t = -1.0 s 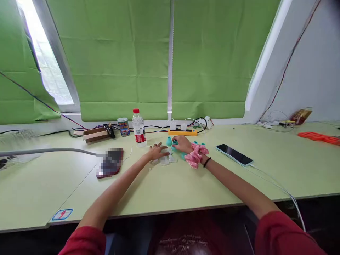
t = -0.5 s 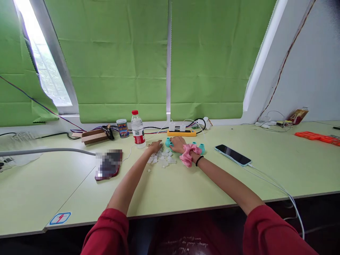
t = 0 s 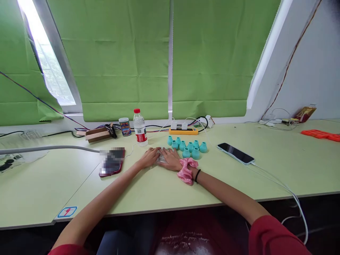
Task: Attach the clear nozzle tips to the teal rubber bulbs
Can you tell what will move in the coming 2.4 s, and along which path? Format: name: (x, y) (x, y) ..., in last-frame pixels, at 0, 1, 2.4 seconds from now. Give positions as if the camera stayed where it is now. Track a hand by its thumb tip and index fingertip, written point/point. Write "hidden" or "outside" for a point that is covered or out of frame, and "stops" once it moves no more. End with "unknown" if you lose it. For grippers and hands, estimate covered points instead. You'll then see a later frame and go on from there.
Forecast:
left hand: (160, 153)/(162, 149) (159, 154)/(162, 151) (158, 157)/(160, 157)
right hand: (158, 163)/(159, 150) (166, 163)/(162, 156) (170, 164)/(167, 159)

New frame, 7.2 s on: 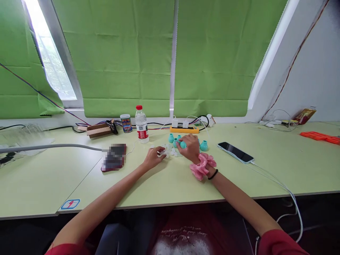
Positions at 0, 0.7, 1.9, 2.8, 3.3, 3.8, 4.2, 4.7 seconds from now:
teal rubber bulb: (183, 145) (183, 144) (173, 156) (169, 160) (172, 164) (175, 169) (182, 148) (177, 151)
clear nozzle tip: (163, 153) (160, 150) (164, 150) (164, 159) (166, 163) (169, 165) (179, 142) (172, 148)
left hand: (166, 155)/(166, 150) (164, 149)/(164, 142) (166, 149)/(164, 151) (163, 152)/(164, 153) (169, 155)/(167, 161) (170, 158)/(163, 170) (160, 148)/(160, 145) (162, 158)/(158, 154)
right hand: (176, 144)/(177, 144) (177, 145)/(179, 142) (170, 158)/(171, 157) (169, 161)/(168, 160) unknown

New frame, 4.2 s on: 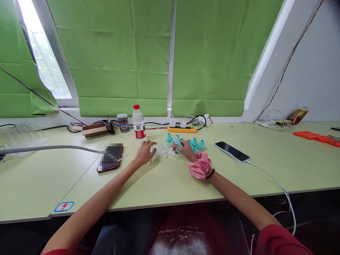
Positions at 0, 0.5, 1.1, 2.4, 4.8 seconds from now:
teal rubber bulb: (180, 148) (174, 151) (172, 155) (176, 160) (187, 138)
clear nozzle tip: (176, 142) (169, 148) (166, 153) (168, 157) (186, 132)
small clear nozzle cap: hidden (154, 154) (154, 151) (163, 155) (186, 128)
left hand: (157, 148)/(158, 145) (160, 158)/(156, 154) (157, 153)/(158, 151) (162, 153)/(164, 153) (155, 156)/(156, 154)
right hand: (170, 145)/(171, 151) (167, 152)/(168, 156) (167, 157)/(166, 155) (167, 157)/(169, 163) (180, 129)/(179, 127)

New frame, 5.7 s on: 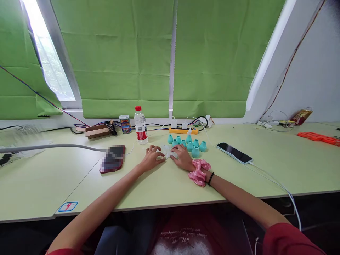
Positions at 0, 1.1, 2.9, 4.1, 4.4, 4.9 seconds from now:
clear nozzle tip: (174, 154) (170, 158) (172, 157) (170, 157) (168, 158) (167, 159)
left hand: (165, 160)/(165, 157) (163, 154)/(164, 153) (168, 159)/(172, 156) (170, 161)/(169, 153) (170, 162)/(170, 157) (170, 163)/(168, 160)
right hand: (171, 156)/(170, 152) (170, 155)/(167, 154) (171, 153)/(168, 155) (170, 156)/(170, 158) stops

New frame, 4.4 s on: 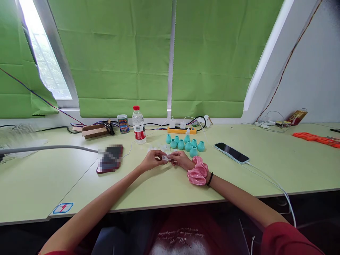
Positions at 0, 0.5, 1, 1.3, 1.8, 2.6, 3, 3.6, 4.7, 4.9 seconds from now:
teal rubber bulb: (193, 152) (193, 152) (193, 153) (193, 153) (178, 157) (175, 162) (175, 164) (174, 162) stops
left hand: (168, 162)/(167, 157) (168, 163)/(166, 160) (167, 163)/(167, 158) (166, 164)/(166, 159) (166, 162)/(164, 158) (167, 162)/(165, 160) (170, 167)/(166, 162) (167, 159)/(166, 156) (162, 151)/(161, 152) (164, 150)/(163, 155)
right hand: (168, 157)/(167, 158) (167, 157)/(167, 160) (177, 149)/(178, 144) (191, 149)/(197, 148) (178, 160)/(178, 154) (175, 164)/(173, 161) (175, 167)/(173, 165) (169, 165)/(173, 166) (169, 161)/(170, 160) (168, 164)/(168, 159)

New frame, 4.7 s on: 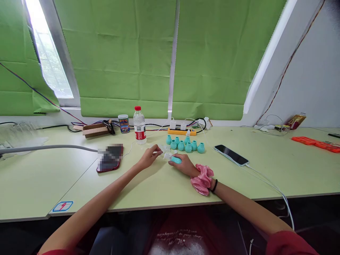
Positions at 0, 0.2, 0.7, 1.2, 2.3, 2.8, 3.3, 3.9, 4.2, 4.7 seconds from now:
teal rubber bulb: (176, 160) (176, 162) (176, 162) (176, 163) (179, 164) (181, 152) (189, 154) stops
clear nozzle tip: (168, 157) (168, 159) (168, 159) (168, 160) (170, 160) (176, 145) (190, 146) stops
small clear nozzle cap: (160, 150) (162, 151) (164, 156) (164, 158) (166, 159) (174, 142) (190, 143) stops
clear nozzle tip: hidden hidden hidden hidden hidden hidden hidden hidden (174, 157) (171, 164)
left hand: (163, 152)/(161, 153) (165, 151)/(163, 156) (164, 156)/(168, 155) (163, 157)/(166, 157) (165, 159)/(167, 159) (162, 148)/(164, 146) (152, 165)/(154, 160) (157, 161)/(161, 161) (159, 161)/(163, 159) (162, 163)/(165, 162)
right hand: (170, 162)/(170, 161) (168, 164)/(168, 160) (168, 163)/(169, 160) (170, 165)/(169, 161) (170, 164)/(172, 166) (176, 151)/(176, 150) (187, 148)/(189, 148) (183, 149)/(183, 142) (174, 161)/(170, 157) (171, 165)/(168, 162)

